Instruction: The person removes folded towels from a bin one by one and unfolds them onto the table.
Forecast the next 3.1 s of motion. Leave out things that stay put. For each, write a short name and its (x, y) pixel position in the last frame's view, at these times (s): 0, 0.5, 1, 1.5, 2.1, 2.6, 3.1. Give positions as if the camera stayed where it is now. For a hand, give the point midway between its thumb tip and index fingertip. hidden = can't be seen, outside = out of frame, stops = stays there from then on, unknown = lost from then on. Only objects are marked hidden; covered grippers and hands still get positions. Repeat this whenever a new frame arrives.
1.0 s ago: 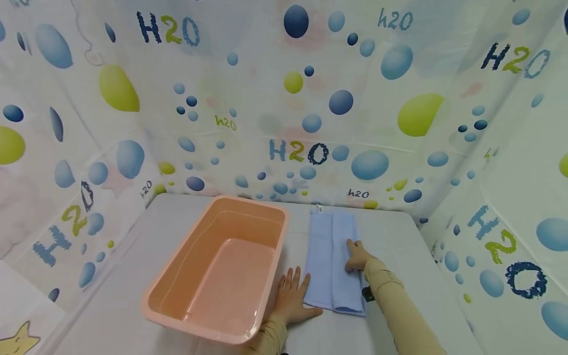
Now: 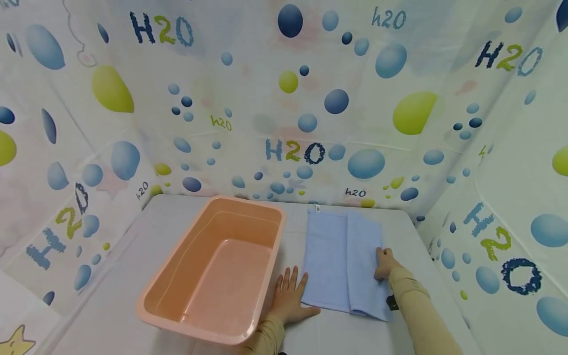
light blue towel: (344, 262) (350, 263) (355, 264) stops
right hand: (373, 262) (383, 263) (393, 264) (399, 264) (401, 269) stops

